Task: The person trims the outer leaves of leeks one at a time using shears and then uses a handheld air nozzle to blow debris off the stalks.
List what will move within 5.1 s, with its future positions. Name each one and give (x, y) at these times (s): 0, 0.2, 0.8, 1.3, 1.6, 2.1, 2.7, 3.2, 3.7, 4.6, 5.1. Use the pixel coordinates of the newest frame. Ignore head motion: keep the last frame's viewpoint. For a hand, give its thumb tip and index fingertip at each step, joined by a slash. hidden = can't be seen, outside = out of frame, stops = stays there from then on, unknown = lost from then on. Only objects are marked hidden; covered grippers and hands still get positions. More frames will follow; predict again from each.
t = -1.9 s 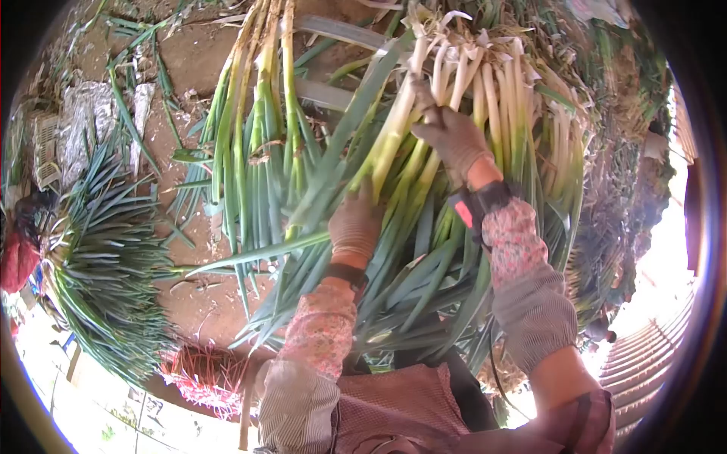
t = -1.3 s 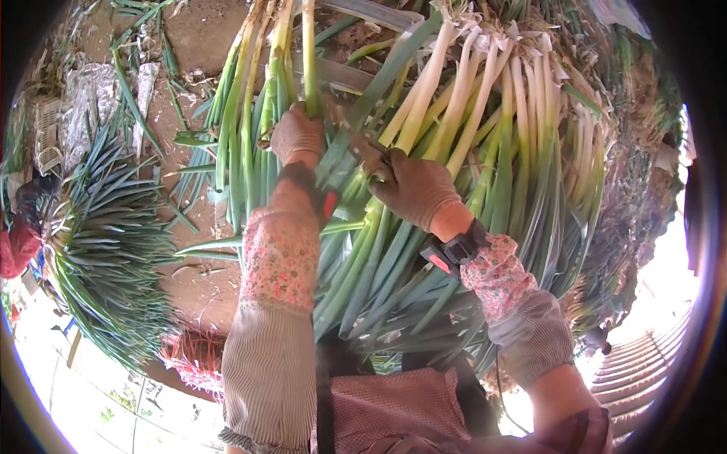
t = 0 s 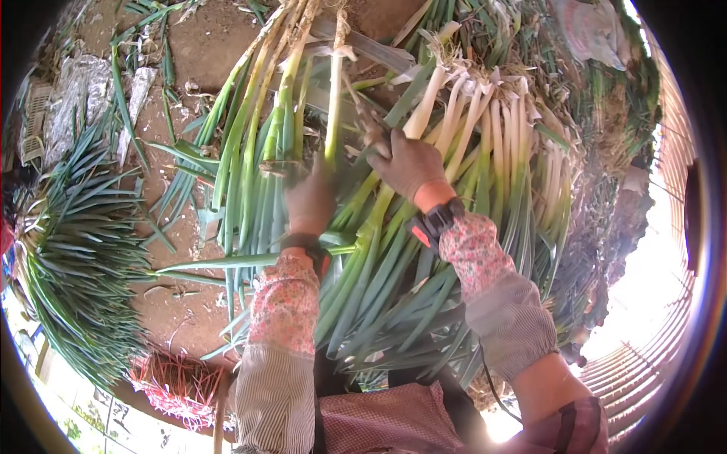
small trimming knife: (366, 116) (373, 96) (428, 119) (423, 125) (397, 140) (346, 178) (346, 200) (346, 160) (336, 77) (402, 132) (409, 141)
medium leek with green leaves: (328, 165) (333, 168) (360, 183) (368, 190) (348, 185) (368, 166) (368, 166) (368, 166) (368, 166) hidden hidden
thick leek with green leaves: (274, 136) (274, 136) (274, 136) (274, 136) (274, 136) (293, 135) (294, 140) (297, 155) (287, 168) (342, 216) (343, 219)
left hand: (329, 185)/(319, 150) (330, 189)/(322, 152) (339, 213)/(346, 177) (341, 223)/(348, 187) (323, 197)/(323, 183) (297, 144)/(272, 129) (307, 150)/(285, 123) (310, 168)/(282, 137) (303, 181)/(282, 155) (340, 251)/(327, 220) (340, 254)/(327, 223)
right hand: (375, 154)/(396, 147) (380, 130)/(400, 126) (426, 154)/(443, 153) (425, 159)/(442, 154) (403, 178)/(421, 173) (362, 218)/(379, 204) (359, 240)/(376, 223) (356, 211)/(377, 196) (334, 108)/(359, 109) (393, 177)/(411, 177) (398, 179)/(413, 181)

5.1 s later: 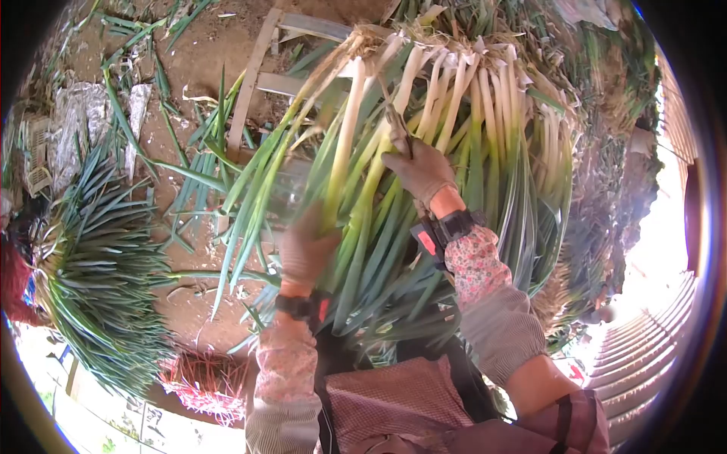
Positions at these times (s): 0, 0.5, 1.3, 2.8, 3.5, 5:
small trimming knife: (393, 119) (415, 140) (331, 200) (334, 185) (375, 92) (335, 144)
thick leek with green leaves: (333, 199) (383, 150) (314, 145) stops
pair of thin leeks: (282, 134) (282, 134) (277, 157) (277, 173) (282, 188) (286, 173)
left hand: (340, 232)/(326, 205) (382, 182)/(375, 166) (285, 175)/(265, 172) (277, 185)/(276, 179) (284, 205)/(279, 198) (288, 182)/(282, 175)
right hand: (386, 156)/(403, 157) (413, 181)/(422, 170) (340, 236)/(357, 220) (342, 222)/(361, 208) (367, 121)/(386, 122) (340, 178)/(363, 170)

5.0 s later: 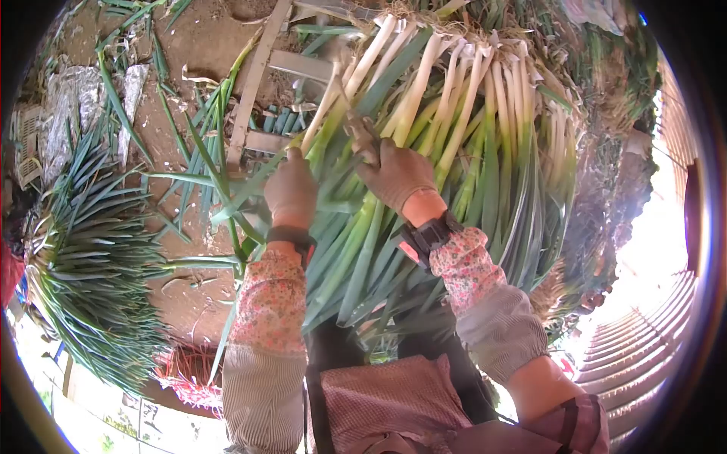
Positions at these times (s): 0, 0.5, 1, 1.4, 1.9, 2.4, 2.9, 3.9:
small trimming knife: (357, 127) (341, 159) (372, 118) (373, 174) (367, 305) (335, 335) (391, 359) (364, 360)
pair of thin leeks: (300, 157) (289, 169) (295, 203) (245, 332) outside outside hidden hidden
left hand: (301, 166)/(294, 159) (297, 168)/(297, 171) (302, 207)/(298, 206) (259, 351)/(256, 342) outside outside (319, 429)/(313, 424) (242, 417)/(241, 410)
right hand: (363, 163)/(384, 156) (349, 195)/(372, 183) (372, 152)/(390, 144) (380, 224)/(397, 193) (380, 337)/(384, 302) (350, 356)/(343, 326) (394, 377)/(398, 355) (362, 383)/(379, 357)

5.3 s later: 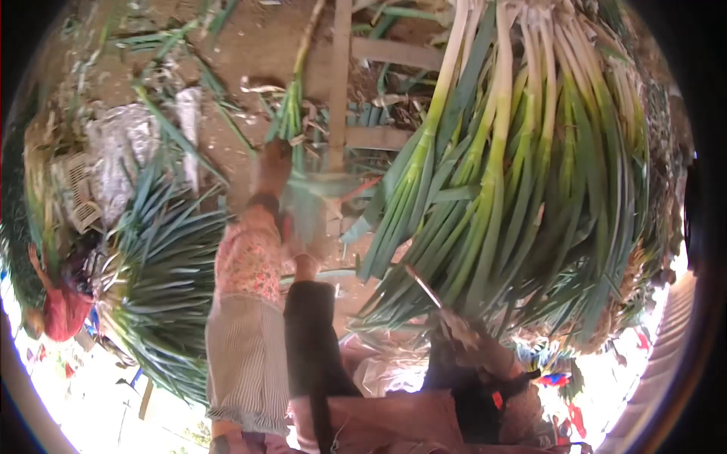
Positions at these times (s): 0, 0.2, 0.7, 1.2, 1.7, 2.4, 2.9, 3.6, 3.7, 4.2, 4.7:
small trimming knife: (449, 318) (441, 311) (464, 296) (483, 290) (518, 207) (491, 122) (484, 124) (477, 76) (498, 87) (520, 68) (506, 42)
slender leek with long leaves: (292, 100) (292, 102) (297, 131) (255, 97) (422, 163) (420, 165) (431, 174) (434, 200) (446, 191) (450, 149) (423, 149)
left hand: (286, 141)/(283, 141) (297, 120)/(287, 113) (302, 128)/(290, 128) (267, 68)/(276, 61) (456, 164)/(441, 154) (449, 180)/(434, 151) (474, 188)/(456, 160) (476, 221)/(457, 191) (500, 216)/(475, 178) (484, 167)/(458, 136) (461, 163)/(434, 133)
right hand: (453, 347)/(445, 316) (440, 342)/(433, 315) (445, 331)/(439, 307) (496, 330)/(478, 308) (524, 271)/(531, 239) (500, 163)/(510, 149) (496, 155)/(506, 145) (486, 110)/(494, 105) (507, 129)/(514, 120) (528, 98)/(533, 94) (515, 74)/(517, 79)

